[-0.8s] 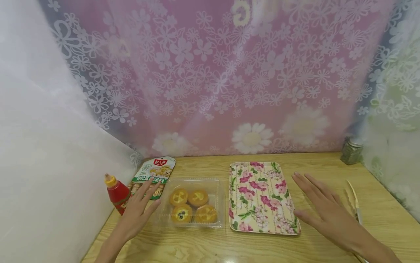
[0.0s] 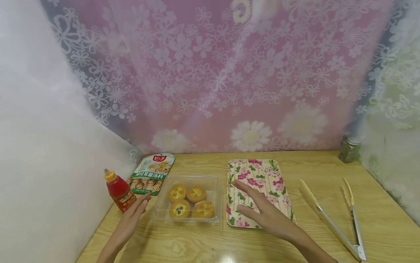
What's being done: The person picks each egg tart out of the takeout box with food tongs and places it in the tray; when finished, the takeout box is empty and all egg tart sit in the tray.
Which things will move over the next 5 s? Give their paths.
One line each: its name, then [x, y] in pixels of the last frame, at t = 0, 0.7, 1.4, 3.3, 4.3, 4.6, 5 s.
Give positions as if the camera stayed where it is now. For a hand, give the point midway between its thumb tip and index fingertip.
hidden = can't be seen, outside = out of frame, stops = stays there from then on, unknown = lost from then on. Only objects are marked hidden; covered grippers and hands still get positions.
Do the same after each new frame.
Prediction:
left hand: [154, 195] [157, 212] [160, 217] stops
right hand: [241, 191] [192, 209] [168, 222] [152, 224] [154, 223] [153, 225] [153, 221]

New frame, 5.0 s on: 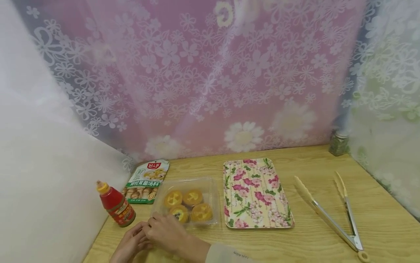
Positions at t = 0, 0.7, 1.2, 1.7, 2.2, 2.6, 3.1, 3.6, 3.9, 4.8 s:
clear plastic takeout box: [186, 202] [186, 200] [186, 197] [186, 194] [187, 192] [187, 190] [187, 189] [188, 188] [188, 188] [189, 193]
right hand: [152, 230] [153, 216] [155, 200] [161, 185] [180, 167] [197, 154] [208, 145] [213, 151] [215, 157] [218, 167]

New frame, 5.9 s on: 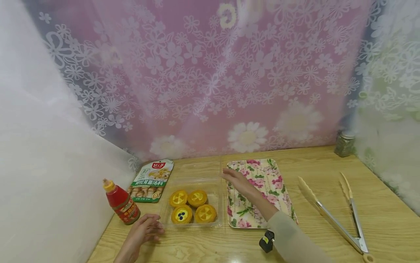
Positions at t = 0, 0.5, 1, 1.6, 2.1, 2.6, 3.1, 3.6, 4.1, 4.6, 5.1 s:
metal food tongs with cream tips: [337, 209] [337, 209] [337, 209] [337, 209] [337, 209] [336, 210] [336, 209] [334, 200] [320, 200] [288, 200] [252, 198]
left hand: [163, 215] [161, 213] [161, 211] [161, 209] [163, 206] [166, 202] stops
right hand: [227, 171] [247, 170] [280, 166] [331, 175] [350, 187] [344, 199] [343, 201] [343, 200] [326, 199] [293, 196] [254, 195]

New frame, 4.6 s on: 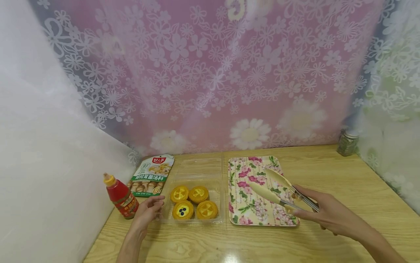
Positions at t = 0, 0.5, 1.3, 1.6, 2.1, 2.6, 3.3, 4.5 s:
metal food tongs with cream tips: [293, 199] [257, 197] [229, 196] [223, 196] [219, 196] [218, 196] [220, 193] [236, 174]
egg tart with yellow topping: [199, 194] [199, 194] [199, 194] [199, 194] [199, 194] [199, 194] [199, 190] [211, 163]
right hand: [296, 196] [257, 193] [230, 195] [224, 196] [224, 202] [224, 201] [221, 197] [236, 174]

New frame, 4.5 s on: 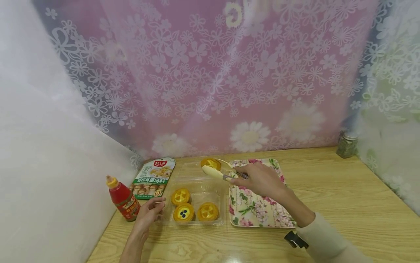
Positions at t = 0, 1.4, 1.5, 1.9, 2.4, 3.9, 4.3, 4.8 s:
metal food tongs with cream tips: [236, 175] [263, 175] [263, 175] [261, 176] [260, 177] [238, 180] [230, 186] [229, 199]
egg tart with yellow topping: [211, 164] [245, 164] [245, 164] stops
right hand: [236, 176] [262, 175] [262, 176] [262, 176] [261, 177] [240, 179] [234, 188] [232, 201]

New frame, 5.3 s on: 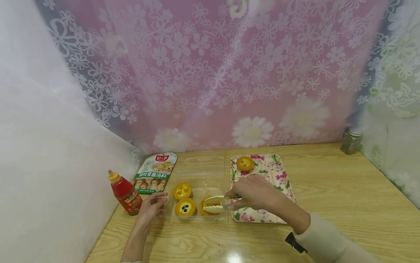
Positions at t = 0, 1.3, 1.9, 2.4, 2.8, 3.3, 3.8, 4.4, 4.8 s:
metal food tongs with cream tips: [229, 202] [225, 200] [225, 200] [226, 195] [230, 190] [242, 186] [257, 175] [282, 167] [289, 167]
egg tart with yellow topping: [209, 206] [210, 203] [209, 203] [208, 195] [208, 188] [218, 178] [234, 165] [260, 155] [268, 156]
right hand: [232, 203] [230, 203] [232, 206] [230, 198] [232, 192] [244, 185] [259, 175] [283, 166] [289, 167]

